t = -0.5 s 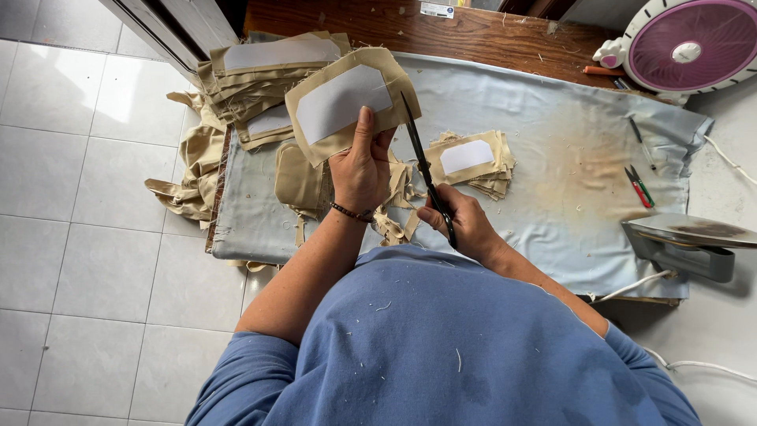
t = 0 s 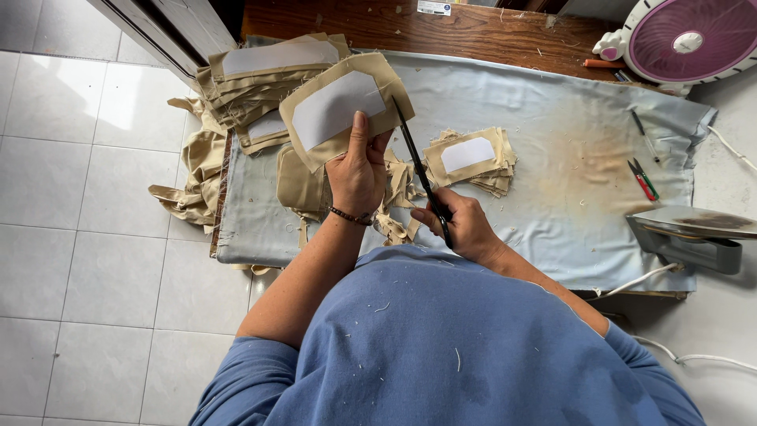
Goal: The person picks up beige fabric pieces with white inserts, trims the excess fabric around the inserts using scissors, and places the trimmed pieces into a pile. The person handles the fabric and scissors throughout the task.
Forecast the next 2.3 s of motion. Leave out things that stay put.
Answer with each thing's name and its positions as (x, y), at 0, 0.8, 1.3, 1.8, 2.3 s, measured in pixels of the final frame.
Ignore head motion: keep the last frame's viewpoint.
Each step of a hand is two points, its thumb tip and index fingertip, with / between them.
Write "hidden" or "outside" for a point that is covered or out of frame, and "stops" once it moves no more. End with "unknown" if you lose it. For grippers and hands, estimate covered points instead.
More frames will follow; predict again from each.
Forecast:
beige fabric piece with white insert: (342, 109) (354, 115) (362, 114) (371, 118) (357, 118)
large black scissors: (421, 175) (425, 170) (437, 168) (441, 170) (440, 181)
left hand: (358, 118)/(355, 106) (373, 128)/(362, 110) (371, 118)/(362, 106) (382, 124)/(372, 107) (374, 127)/(364, 103)
right hand: (415, 210)/(429, 215) (414, 204)/(430, 213) (429, 211)/(443, 209) (434, 209)/(449, 211) (435, 225)/(450, 219)

